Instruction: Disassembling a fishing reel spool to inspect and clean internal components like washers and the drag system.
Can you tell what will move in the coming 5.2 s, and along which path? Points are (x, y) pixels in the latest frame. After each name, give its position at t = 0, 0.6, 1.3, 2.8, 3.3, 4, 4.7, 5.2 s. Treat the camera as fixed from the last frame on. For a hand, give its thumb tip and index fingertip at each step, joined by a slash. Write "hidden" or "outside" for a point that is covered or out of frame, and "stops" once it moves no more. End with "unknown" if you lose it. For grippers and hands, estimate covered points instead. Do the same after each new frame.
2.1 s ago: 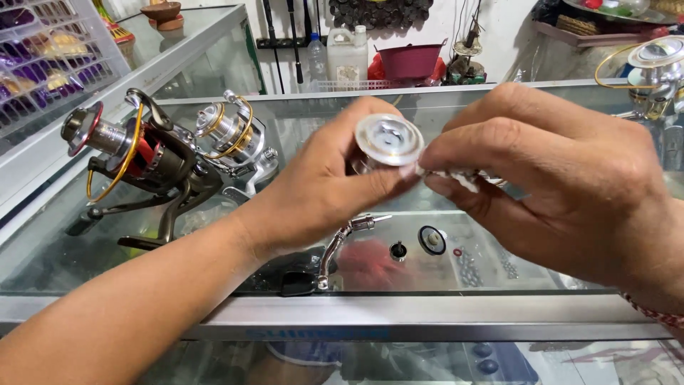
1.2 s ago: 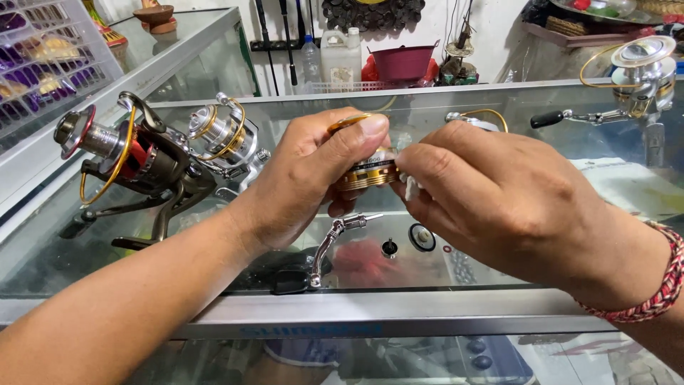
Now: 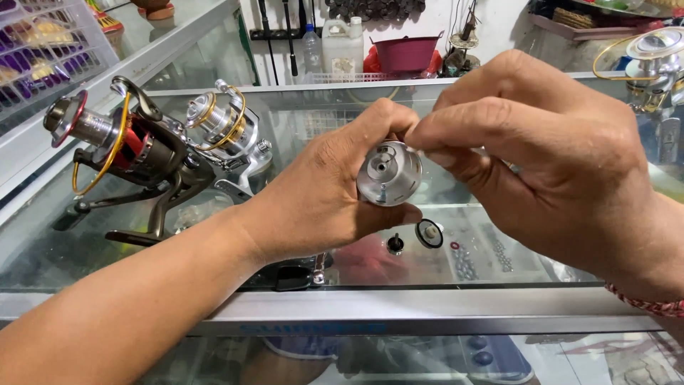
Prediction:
silver and gold reel spool: (388, 173) (381, 162) (386, 174) (393, 171) (398, 190) (401, 215) (399, 192) (393, 179)
crumpled white tissue: (413, 150) (432, 148) hidden (456, 145) (410, 174) hidden hidden (418, 177)
left hand: (427, 219)/(420, 145) (423, 194)/(409, 127) (409, 186)/(400, 148) (435, 210)/(416, 152) (440, 219)/(429, 161) (424, 223)/(433, 194) (399, 217)/(412, 168) (400, 202)/(409, 157)
right hand: (432, 130)/(420, 135) (428, 158)/(418, 112) (416, 201)/(394, 203) (431, 154)/(423, 149) (440, 195)/(408, 180) (424, 230)/(407, 240) (447, 203)/(396, 220) (446, 200)/(411, 178)

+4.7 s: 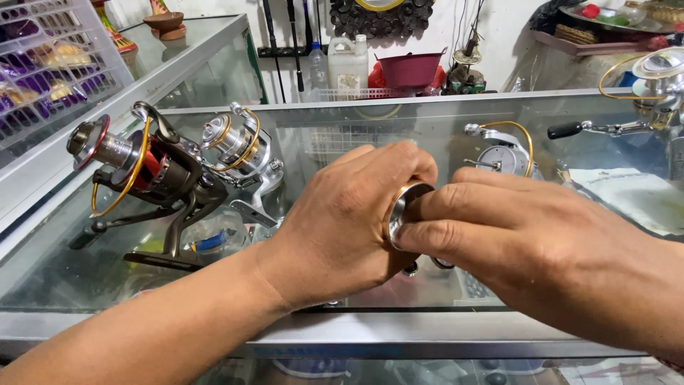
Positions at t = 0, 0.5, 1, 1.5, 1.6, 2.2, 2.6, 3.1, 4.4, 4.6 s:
silver and gold reel spool: (405, 216) (399, 203) (409, 211) (402, 230) (406, 228) (404, 209) (389, 194) (396, 205) stops
crumpled white tissue: hidden (424, 202) (421, 180) (409, 203) (407, 207) (422, 193) (409, 213) (398, 232) (435, 176) (440, 168)
left hand: (405, 240)/(418, 193) (406, 225)/(415, 183) (444, 245)/(425, 192) (428, 252)/(437, 217) (445, 258)/(440, 210) (449, 238)/(424, 188) (399, 191)/(402, 171) (396, 209)/(409, 183) (446, 248)/(441, 192) (441, 241)/(429, 185)
right hand: (453, 228)/(403, 245) (452, 225)/(417, 203) (445, 194)/(424, 186) (413, 250)/(400, 226) (443, 244)/(409, 219) (452, 183)/(440, 193) (425, 220)/(397, 201) (403, 243)/(381, 226) (454, 178)/(435, 169) (457, 187)/(432, 155)

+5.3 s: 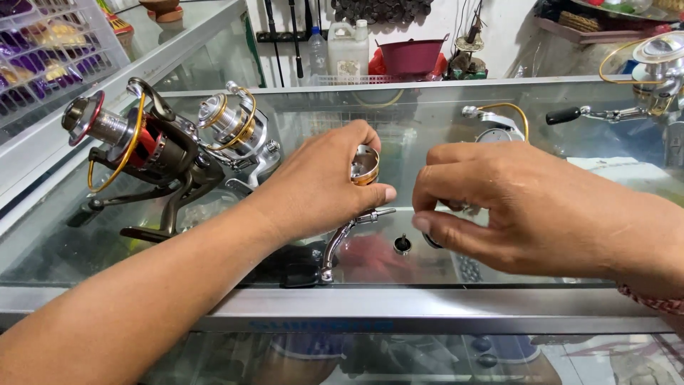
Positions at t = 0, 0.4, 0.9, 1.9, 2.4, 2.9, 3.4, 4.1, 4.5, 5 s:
crumpled white tissue: (457, 205) (460, 198) (446, 183) (419, 155) (438, 166) (450, 133) (440, 136) (429, 155) (430, 156) (432, 146)
chrome reel handle with black knob: (336, 242) (336, 242) (336, 241) (384, 185) (398, 170) (403, 146) (404, 149) (406, 162) (407, 168) (399, 154)
left hand: (393, 193)/(377, 163) (393, 169)/(370, 154) (368, 222)/(336, 206) (393, 188)/(388, 179) (389, 174)/(385, 161) (406, 167)/(386, 151) (412, 164)/(394, 145) (405, 177)/(380, 168) (405, 177)/(378, 181) (403, 164)/(374, 170)
right hand: (419, 222)/(430, 227) (407, 200)/(425, 209) (416, 201)/(418, 205) (456, 169)/(399, 155) (401, 182)/(381, 171) (421, 157)/(424, 116) (473, 155)/(412, 117) (448, 147)/(420, 145) (416, 166)/(418, 157) (417, 187)/(410, 137)

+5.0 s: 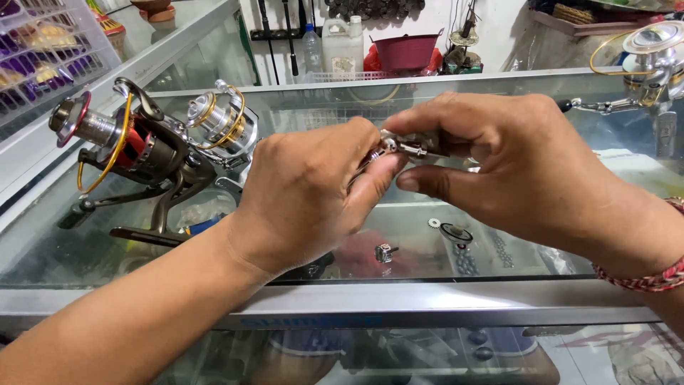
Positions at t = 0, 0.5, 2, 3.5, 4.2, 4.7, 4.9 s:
crumpled white tissue: (417, 139) hidden (404, 139) hidden hidden (426, 118) (448, 100)
chrome reel handle with black knob: (383, 148) (390, 138) (377, 157) (358, 132) (360, 106) (362, 110) (368, 120)
left hand: (389, 158)/(360, 164) (390, 143)/(398, 129) (383, 135)/(396, 99) (351, 93)/(338, 59) (340, 80)/(317, 46) (338, 99)/(350, 93) (342, 128)/(370, 115)
right hand: (403, 181)/(395, 130) (397, 164)/(390, 141) (426, 135)/(394, 124) (386, 175)/(375, 170) (407, 149)/(400, 154) (435, 123)/(407, 123) (446, 115)/(419, 113)

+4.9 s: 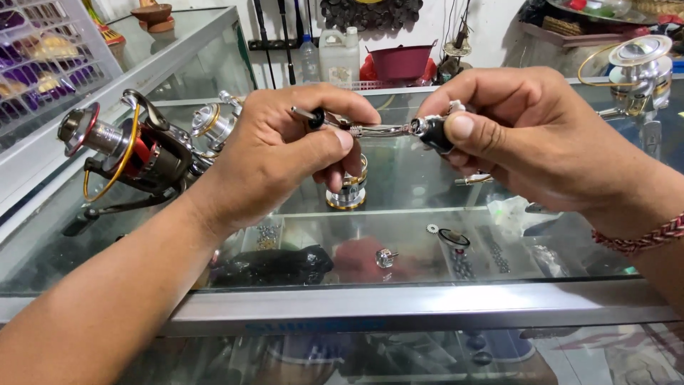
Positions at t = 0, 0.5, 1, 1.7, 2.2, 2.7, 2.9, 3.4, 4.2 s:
crumpled white tissue: (451, 111) (424, 132) (407, 133) hidden hidden (402, 149) (405, 155) (397, 168) (398, 174)
chrome reel handle with black knob: (374, 130) (386, 153) (383, 155) (404, 185) (401, 183) (391, 174) (392, 168) (394, 180) (401, 189)
left hand: (350, 138)/(377, 125) (392, 171)/(385, 188) (392, 171)/(396, 183) (409, 206)/(364, 227) (408, 203)/(366, 223) (398, 191)/(353, 218) (399, 183)/(363, 215) (399, 198)/(353, 223) (402, 208)/(379, 230)
right hand: (450, 126)/(423, 124) (441, 133)/(401, 133) (424, 157)/(429, 146) (430, 145)/(434, 194) (432, 149)/(416, 148) (418, 156)/(379, 139) (421, 171)/(375, 151) (443, 196)/(374, 141) (423, 202)/(365, 154)

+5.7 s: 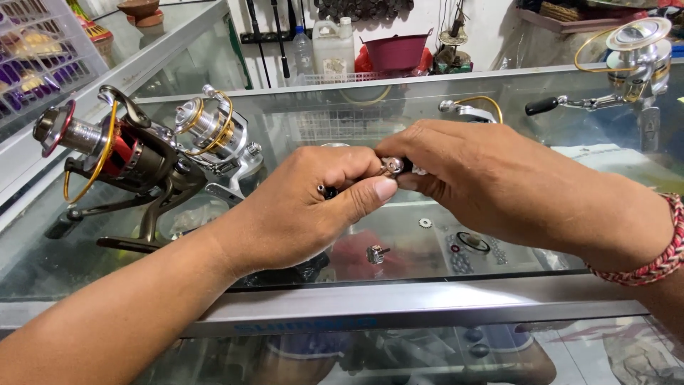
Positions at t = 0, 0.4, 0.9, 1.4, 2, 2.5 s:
crumpled white tissue: (418, 169) (422, 147) (429, 115) (410, 129) (390, 144) (397, 146)
chrome reel handle with black knob: (385, 169) (383, 162) (373, 153) (381, 166) (375, 157) (375, 164)
left hand: (390, 184)/(366, 212) (387, 179)/(370, 202) (379, 168)/(368, 190) (387, 181)/(363, 211) (381, 172)/(376, 192) (382, 177)/(372, 199)
right hand: (406, 179)/(385, 169) (401, 171)/(452, 162) (426, 118)/(396, 116) (401, 169)/(385, 169) (423, 152)/(374, 129) (403, 155)/(391, 144)

